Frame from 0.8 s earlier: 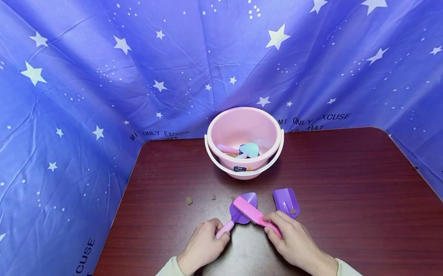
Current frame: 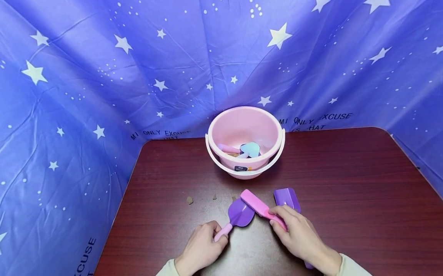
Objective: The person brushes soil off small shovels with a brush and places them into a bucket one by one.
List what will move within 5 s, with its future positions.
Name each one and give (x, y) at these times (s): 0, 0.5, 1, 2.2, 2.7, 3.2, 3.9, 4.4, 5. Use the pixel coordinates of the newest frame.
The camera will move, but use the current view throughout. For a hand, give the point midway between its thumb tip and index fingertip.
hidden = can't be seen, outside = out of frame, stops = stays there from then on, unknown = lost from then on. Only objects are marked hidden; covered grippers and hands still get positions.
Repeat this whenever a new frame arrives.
pink scrub brush: (262, 209) (265, 204) (264, 203) (255, 214) (263, 207) (271, 201) (272, 205) (266, 214) (257, 225)
right hand: (276, 219) (279, 213) (278, 213) (270, 225) (278, 217) (286, 210) (287, 213) (279, 221) (271, 231)

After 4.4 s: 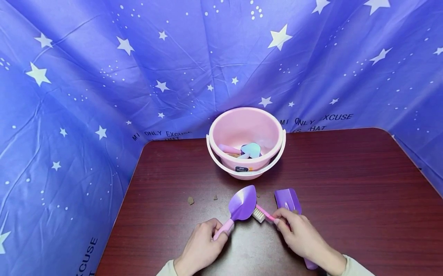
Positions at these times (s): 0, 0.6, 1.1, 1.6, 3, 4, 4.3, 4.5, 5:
pink scrub brush: (267, 215) (258, 225) (263, 221) (270, 210) (263, 222) (273, 211) (275, 208) (277, 206) (282, 204)
right hand: (280, 221) (272, 232) (276, 225) (282, 215) (276, 227) (286, 217) (289, 215) (291, 214) (297, 210)

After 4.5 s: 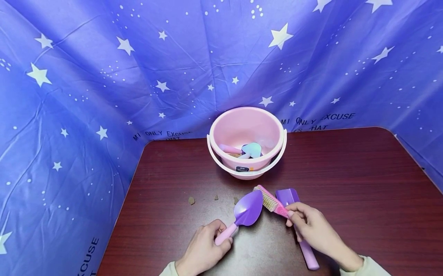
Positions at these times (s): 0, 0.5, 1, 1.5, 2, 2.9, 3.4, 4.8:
pink scrub brush: (278, 206) (283, 204) (288, 203) (293, 201) (296, 201) (303, 199) (304, 198) (307, 198)
pointed purple shovel with pink handle: (239, 219) (236, 215) (232, 205) (233, 191) (234, 174) (234, 141) (235, 136) (238, 144)
left hand: (234, 240) (229, 235) (223, 224) (223, 209) (223, 191) (227, 151) (232, 144) (239, 141)
right hand: (292, 214) (298, 210) (303, 210) (309, 208) (313, 208) (320, 207) (322, 208) (324, 208)

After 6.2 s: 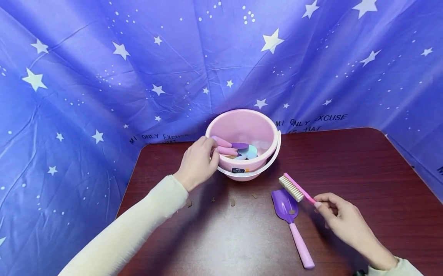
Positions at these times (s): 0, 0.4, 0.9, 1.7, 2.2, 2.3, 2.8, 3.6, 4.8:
square purple shovel with pink handle: (292, 225) (292, 225) (292, 225) (292, 225) (292, 225) (292, 225) (292, 225) (291, 225) (281, 223)
left hand: (220, 150) (227, 172) (243, 195) (264, 218) (282, 231) (287, 234) (301, 239) (309, 247) (286, 241)

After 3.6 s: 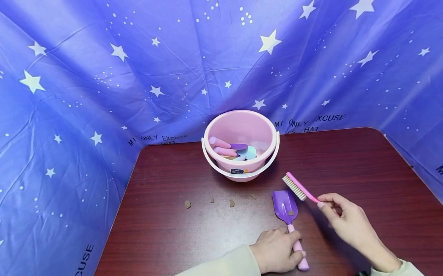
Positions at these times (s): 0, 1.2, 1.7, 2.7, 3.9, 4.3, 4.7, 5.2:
pink scrub brush: (307, 193) (306, 194) (304, 194) (300, 196) (280, 212) (285, 210) (291, 205) (297, 201)
square purple shovel with pink handle: (290, 225) (280, 224) (278, 223) (270, 217) (261, 208) stops
left hand: (308, 248) (286, 242) (275, 235) (265, 225) (257, 216) (256, 216) stops
right hand: (325, 203) (324, 203) (323, 203) (318, 205) (296, 222) (300, 220) (305, 215) (311, 210)

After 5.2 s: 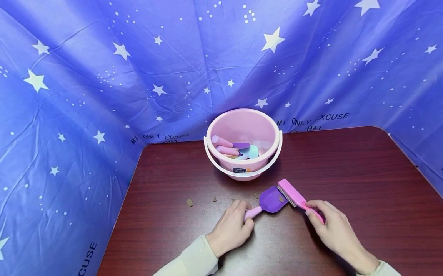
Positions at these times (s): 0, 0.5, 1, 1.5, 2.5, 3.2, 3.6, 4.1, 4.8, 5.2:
pink scrub brush: (300, 200) (284, 208) (289, 208) (295, 203) (303, 197) (284, 212) (285, 212) (293, 209) (304, 200) (303, 201)
square purple shovel with pink handle: (261, 209) (262, 208) (262, 208) (261, 209) (261, 203) stops
right hand: (314, 209) (300, 218) (303, 217) (309, 213) (320, 205) (298, 220) (298, 219) (306, 214) (318, 206) (317, 209)

